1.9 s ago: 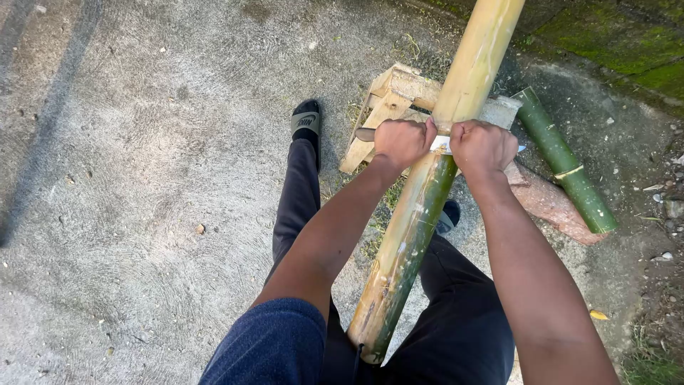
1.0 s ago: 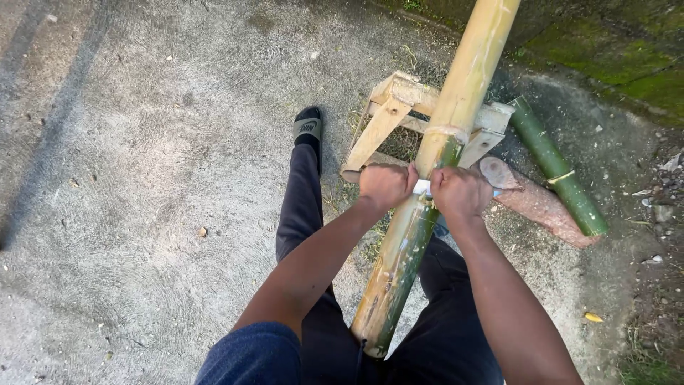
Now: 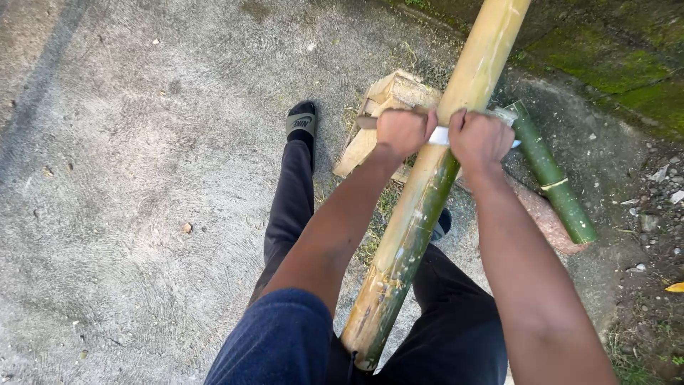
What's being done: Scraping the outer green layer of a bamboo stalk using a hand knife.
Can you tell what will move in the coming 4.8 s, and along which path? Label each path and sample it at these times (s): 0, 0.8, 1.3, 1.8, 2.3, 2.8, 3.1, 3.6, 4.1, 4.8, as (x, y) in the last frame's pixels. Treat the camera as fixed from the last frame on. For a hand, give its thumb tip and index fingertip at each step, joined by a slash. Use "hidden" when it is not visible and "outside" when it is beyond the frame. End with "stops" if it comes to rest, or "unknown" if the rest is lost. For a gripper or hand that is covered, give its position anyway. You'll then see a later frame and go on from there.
knife with wooden handle: (439, 135) (436, 130) (435, 131) (384, 259) (438, 136) (424, 179) (446, 135) (433, 174) (451, 133) (453, 130)
left hand: (434, 113)/(414, 133) (425, 110)/(414, 130) (425, 107)/(414, 126) (378, 238)/(361, 255) (432, 115)/(416, 137) (418, 156)/(402, 177) (439, 112)/(421, 135) (429, 150)/(408, 169) (449, 108)/(430, 127) (452, 104)/(430, 124)
right hand: (461, 109)/(466, 125) (452, 104)/(457, 113) (454, 102)/(459, 117) (403, 231)/(410, 246) (457, 110)/(463, 119) (445, 155)/(447, 166) (469, 110)/(470, 120) (451, 156)/(456, 165) (476, 111)/(477, 121) (479, 107)/(477, 119)

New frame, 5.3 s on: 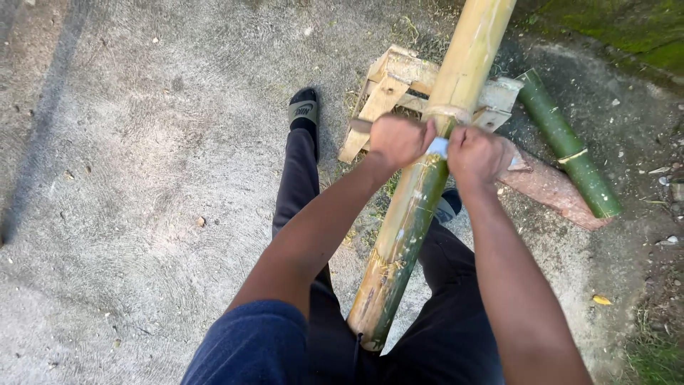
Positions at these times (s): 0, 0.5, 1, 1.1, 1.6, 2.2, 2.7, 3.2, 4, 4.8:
knife with wooden handle: (437, 145) (450, 105) (449, 112) (448, 107) (440, 134) (446, 116) (431, 165) (426, 158) (426, 161) (414, 192)
left hand: (433, 125)/(412, 143) (445, 77)/(426, 100) (443, 86)/(422, 107) (443, 81)/(423, 104) (435, 108)/(415, 128) (441, 88)/(421, 112) (426, 140)/(407, 159) (421, 133)/(402, 153) (421, 138)/(402, 158) (404, 168)/(389, 187)
right hand: (460, 128)/(462, 141) (478, 79)/(478, 90) (473, 88)/(474, 100) (474, 81)/(474, 94) (464, 109)/(465, 123) (474, 90)/(472, 104) (453, 145)/(456, 155) (449, 136)/(451, 149) (448, 140)/(451, 153) (437, 169)/(439, 183)

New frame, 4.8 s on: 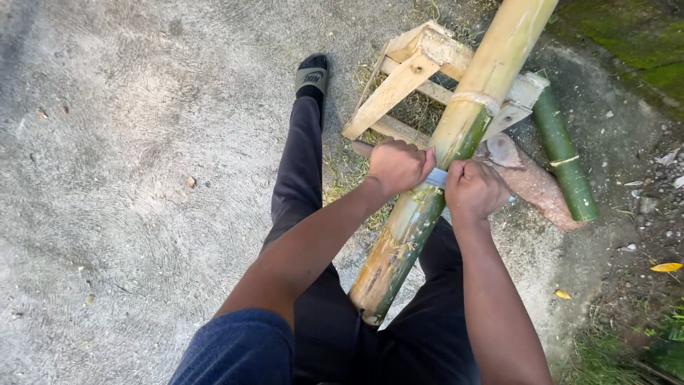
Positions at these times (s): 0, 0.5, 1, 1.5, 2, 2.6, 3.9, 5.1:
knife with wooden handle: (436, 176) (425, 197) (451, 144) (409, 230) (444, 168) (463, 129) (455, 150) (467, 131)
left hand: (432, 150)/(411, 167) (423, 173)/(397, 191) (447, 121)/(426, 142) (402, 209)/(384, 223) (444, 143)/(419, 162) (462, 103)/(440, 125) (451, 143)/(417, 148) (459, 122)/(429, 137)
right hand: (464, 156)/(462, 171) (454, 177)/(453, 196) (478, 124)/(479, 140) (436, 210)/(435, 229) (466, 146)/(472, 168) (490, 112)/(491, 128) (486, 131)/(490, 145) (506, 112)/(505, 120)

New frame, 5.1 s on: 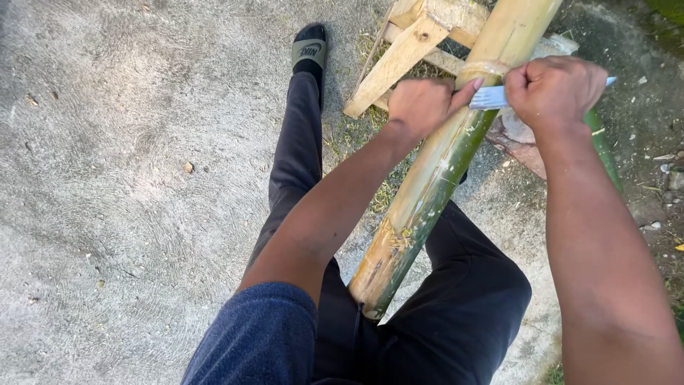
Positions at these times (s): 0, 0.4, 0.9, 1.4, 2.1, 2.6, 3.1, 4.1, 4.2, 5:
knife with wooden handle: (487, 98) (485, 101) (485, 104) (484, 99) (484, 99) (477, 110) (480, 102) (480, 113) (475, 119) (468, 127)
left hand: (480, 88)/(444, 107) (477, 89)/(441, 112) (476, 94)/(441, 116) (477, 91)/(442, 112) (478, 90)/(441, 111) (470, 100)/(438, 115) (472, 92)/(441, 112) (474, 103)/(435, 121) (469, 109)/(428, 126) (464, 113)/(428, 130)
right hand: (532, 76)/(530, 85) (533, 77)/(527, 93) (528, 79)/(526, 95) (528, 78)/(524, 89) (527, 78)/(523, 91) (519, 79)/(519, 96) (515, 81)/(517, 97) (514, 94)/(515, 111) (511, 105)/(514, 122) (503, 103)/(508, 120)

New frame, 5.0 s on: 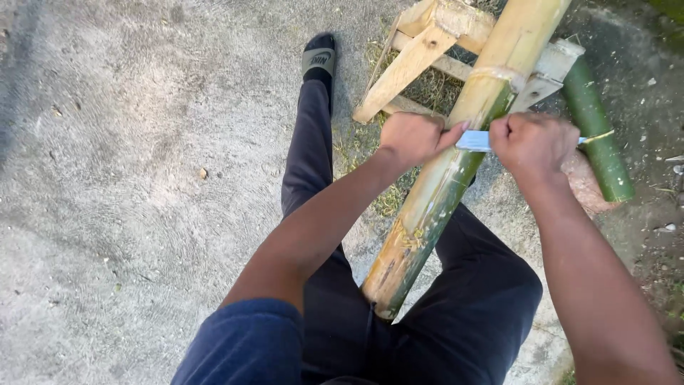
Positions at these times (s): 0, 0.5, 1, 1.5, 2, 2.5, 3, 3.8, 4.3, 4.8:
knife with wooden handle: (472, 140) (476, 134) (472, 138) (414, 245) (445, 171) (470, 107) (473, 111) (465, 137) (476, 118) (429, 206)
left hand: (467, 128)/(431, 144) (469, 126)/(433, 141) (464, 128)/(429, 146) (404, 237)/(374, 244) (438, 154)/(409, 175) (473, 77)/(446, 104) (476, 84)/(450, 107) (465, 114)/(438, 133) (477, 99)/(451, 116) (430, 185)/(404, 202)
right hand: (508, 114)/(513, 131) (508, 117)/(512, 134) (507, 113)/(511, 127) (435, 224)/(446, 242) (474, 138)/(479, 163) (501, 82)/(500, 102) (505, 86)/(505, 108) (496, 115)/(494, 134) (508, 92)/(503, 114) (454, 184)/(455, 204)

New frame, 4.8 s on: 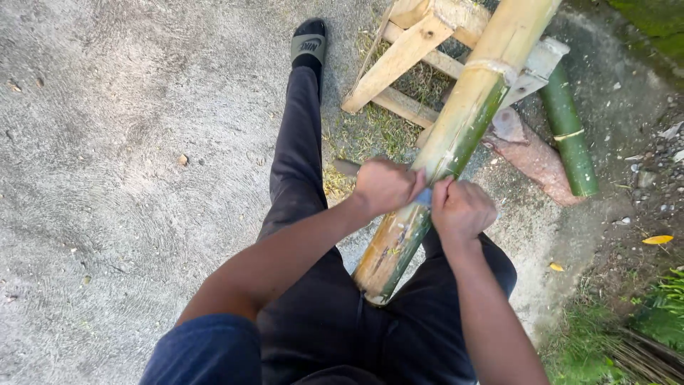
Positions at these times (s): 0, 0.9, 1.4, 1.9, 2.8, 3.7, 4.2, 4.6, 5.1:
knife with wooden handle: (423, 196) (445, 155) (429, 189) (421, 192) (422, 193) (413, 219) (419, 202) (417, 205) (422, 185)
left hand: (426, 175)/(398, 190) (445, 133)/(417, 151) (431, 168)/(405, 183) (423, 170)/(397, 187) (423, 171)/(397, 189) (416, 198)/(390, 212) (420, 180)/(396, 193) (418, 184)/(393, 198) (422, 163)/(398, 180)
right hand: (449, 174)/(449, 195) (474, 132)/(472, 153) (459, 169)/(456, 189) (449, 170)/(449, 191) (449, 170)/(448, 192) (441, 193)/(442, 212) (446, 182)/(444, 202) (442, 187)/(442, 208) (450, 166)/(448, 189)

